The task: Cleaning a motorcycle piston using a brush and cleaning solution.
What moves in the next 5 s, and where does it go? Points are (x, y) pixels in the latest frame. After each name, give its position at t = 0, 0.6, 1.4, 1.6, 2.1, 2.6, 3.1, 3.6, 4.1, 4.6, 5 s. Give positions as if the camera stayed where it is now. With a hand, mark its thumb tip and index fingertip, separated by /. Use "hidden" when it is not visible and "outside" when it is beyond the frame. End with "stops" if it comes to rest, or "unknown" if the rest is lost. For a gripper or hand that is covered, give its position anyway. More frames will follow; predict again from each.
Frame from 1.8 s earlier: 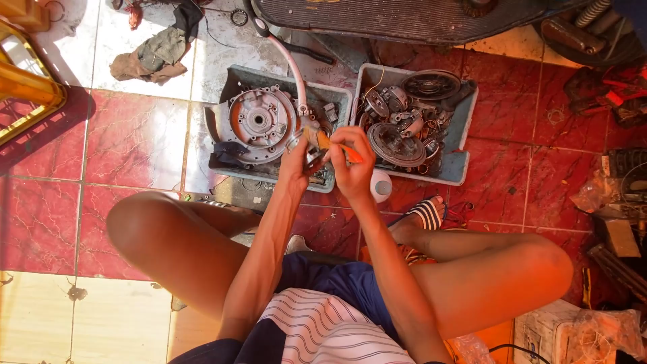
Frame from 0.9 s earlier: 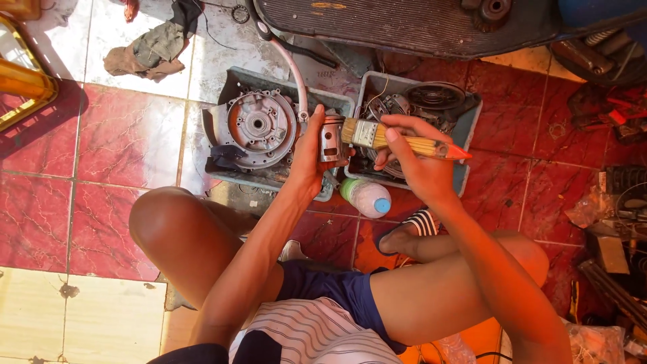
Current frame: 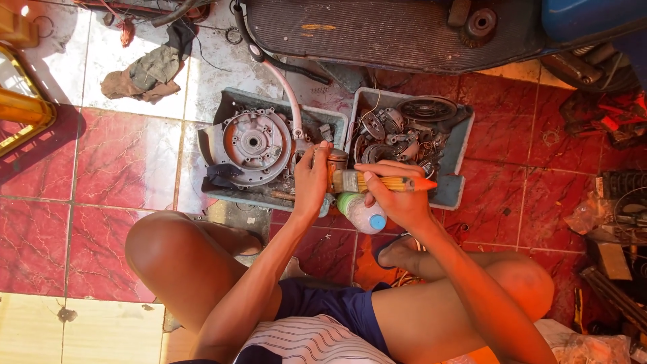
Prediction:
silver metal piston: (337, 166) (337, 176) (342, 178) (341, 174) (340, 174) (345, 180) (341, 176) (340, 175) (340, 177) stops
paintbrush with orange-tipped wooden handle: (382, 182) (381, 185) (386, 189) (397, 187) (391, 197) (391, 192) (397, 189) (398, 185) (401, 190) (395, 198) (385, 207)
left hand: (323, 143)/(330, 142) (331, 150)/(340, 152) (333, 150)/(347, 151) (329, 148)/(346, 151) (330, 145)/(341, 153) (337, 153)/(354, 152) (332, 141)/(331, 147) (326, 144)/(352, 161) (324, 143)/(351, 160) (323, 142)/(343, 154) (319, 150)/(342, 155)
right hand: (366, 175)/(356, 169) (367, 172)/(356, 160) (368, 173)/(355, 166) (383, 168)/(368, 164) (375, 176)/(361, 168) (377, 176)/(362, 167) (386, 169)/(371, 163) (387, 167)/(376, 158) (388, 169)/(375, 162) (381, 182)/(368, 177) (369, 189)/(357, 194)

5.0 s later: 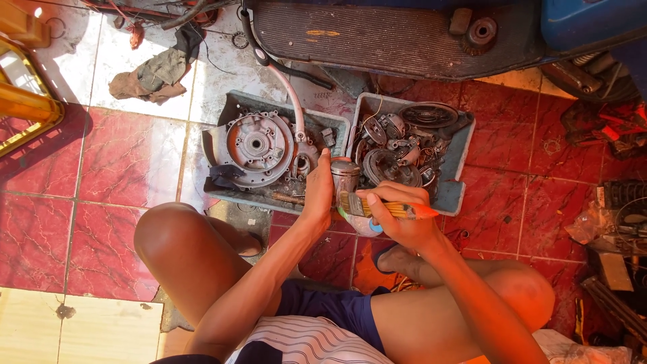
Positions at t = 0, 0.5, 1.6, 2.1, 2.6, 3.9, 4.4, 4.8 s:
silver metal piston: (345, 182) (347, 183) (338, 181) (342, 184) (357, 184) (365, 201) stops
paintbrush with orange-tipped wooden handle: (388, 207) (390, 207) (399, 200) (414, 189) (450, 179) (436, 186) (438, 185) (430, 194)
left hand: (324, 152)/(346, 157) (327, 153)/(349, 158) (320, 149)/(328, 153) (328, 155)/(346, 157) (380, 203)/(370, 164) (376, 219)/(374, 182) stops
right hand: (372, 190)/(360, 195) (370, 192)/(357, 197) (385, 180)/(369, 178) (400, 170)/(384, 166) (431, 161)/(409, 153) (405, 171)/(389, 168) (406, 168)/(389, 168) (397, 183)/(382, 185)

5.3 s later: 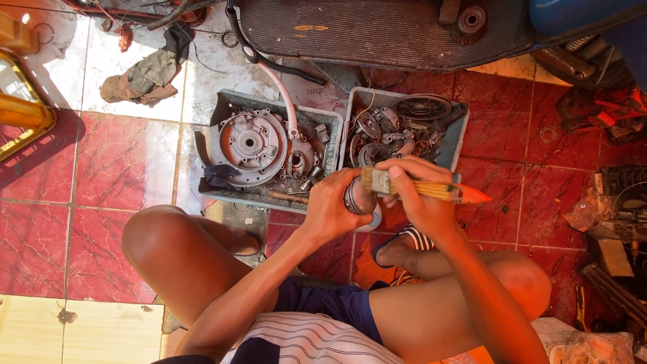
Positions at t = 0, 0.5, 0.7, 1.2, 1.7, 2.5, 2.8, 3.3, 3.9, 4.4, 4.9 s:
silver metal piston: (360, 196) (354, 189) (348, 184) (358, 194) (359, 198) (359, 198) (357, 196) (362, 202) (355, 196) (347, 188) (350, 186)
paintbrush with orange-tipped wooden handle: (424, 188) (431, 183) (428, 195) (425, 192) (432, 176) (427, 177) (429, 180) (427, 172) (434, 179) (436, 183) (425, 196)
left hand: (371, 215)/(366, 177) (372, 211)/(365, 171) (370, 204)/(360, 167) (375, 215)/(369, 176) (372, 218)/(366, 177) (371, 218)/(368, 179) (372, 218)/(370, 180) (373, 225)/(366, 186) (369, 215)/(358, 178) (363, 202)/(350, 167) (339, 165)/(352, 157)
right hand: (395, 165)/(379, 167) (402, 174)/(388, 178) (395, 178)/(381, 180) (390, 175)/(374, 176) (408, 160)/(387, 158) (396, 170)/(379, 171) (399, 172)/(382, 172) (401, 169)/(385, 171) (403, 169)/(386, 166) (406, 172)/(390, 170) (402, 167)/(387, 163)

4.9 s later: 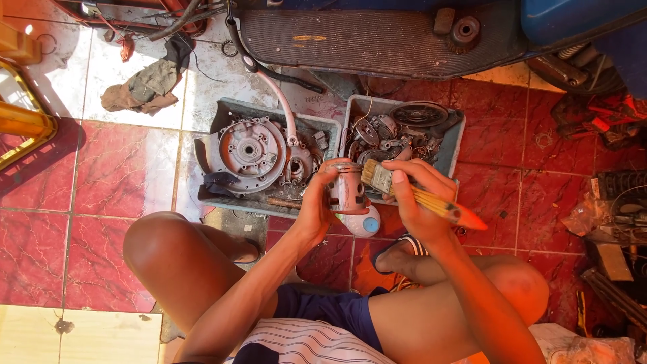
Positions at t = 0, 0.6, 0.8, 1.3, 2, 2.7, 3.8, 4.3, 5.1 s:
paintbrush with orange-tipped wooden handle: (422, 197) (409, 203) (408, 198) (409, 193) (404, 205) (399, 204) (400, 207) (418, 196) (417, 196)
left hand: (337, 168)/(350, 159) (336, 169)/(348, 165) (335, 167)/(348, 165) (334, 167)/(346, 165) (328, 166)/(344, 165) (335, 167)/(341, 161) (336, 169)/(346, 168) (329, 163)/(347, 165) (327, 155)/(339, 157)
right hand: (398, 169)/(383, 165) (380, 176)/(364, 177) (386, 170)/(370, 168) (384, 175)/(368, 178) (374, 183)/(359, 185) (371, 185)/(358, 185) (370, 189)/(356, 190) (389, 176)/(374, 173) (388, 181)/(372, 181)

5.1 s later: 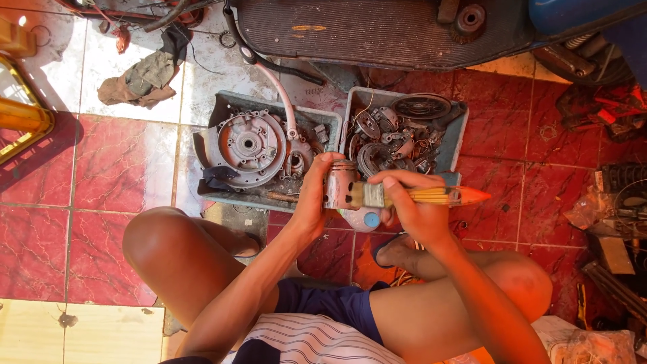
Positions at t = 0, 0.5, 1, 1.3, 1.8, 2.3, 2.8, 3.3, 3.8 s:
silver metal piston: (343, 185) (354, 189) (352, 192) (352, 195) (346, 189) (345, 192) (339, 189) (337, 186) (333, 177)
paintbrush with orange-tipped wooden handle: (419, 195) (433, 181) (427, 188) (418, 196) (402, 203) (416, 202) (412, 198) (412, 204) (408, 227)
left hand: (328, 153)/(340, 156) (345, 170)/(358, 178) (349, 168)/(360, 171) (350, 174)/(358, 174) (339, 165)/(348, 162) (335, 164)/(354, 168) (327, 160)/(352, 163) (322, 157)/(351, 160) (314, 156)/(340, 155)
right hand: (389, 180)/(373, 180) (405, 159)/(390, 156) (392, 171)/(380, 164) (388, 174)/(374, 172) (375, 197)/(363, 195) (385, 181)/(369, 182) (382, 179)/(371, 185) (379, 188)/(368, 195) (382, 199)/(363, 197)

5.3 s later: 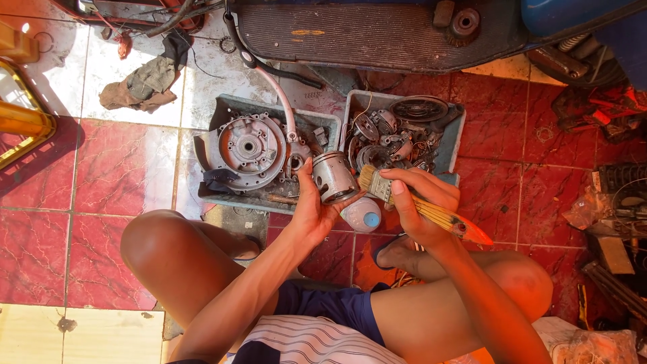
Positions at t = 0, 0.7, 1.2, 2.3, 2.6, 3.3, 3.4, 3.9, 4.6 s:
silver metal piston: (334, 177) (340, 182) (342, 188) stops
paintbrush with orange-tipped wooden handle: (424, 207) (422, 190) (410, 195) (385, 211) (383, 210) (390, 209) (394, 204) (393, 214) (412, 207)
left hand: (308, 157)/(338, 162) (318, 158)/(346, 164) (327, 161)/(350, 162) (327, 166)/(339, 164) (327, 166)/(339, 168) (324, 170)/(336, 167) (329, 170)/(341, 169) (326, 164)/(342, 165) (324, 157)/(343, 169)
right hand: (396, 178)/(382, 175) (391, 167)/(376, 166) (384, 172)/(370, 173) (360, 193)/(345, 196) (355, 194)/(344, 197) (361, 188)/(347, 189) (371, 181)/(357, 180) (361, 199)/(349, 203) (380, 190)/(367, 192)

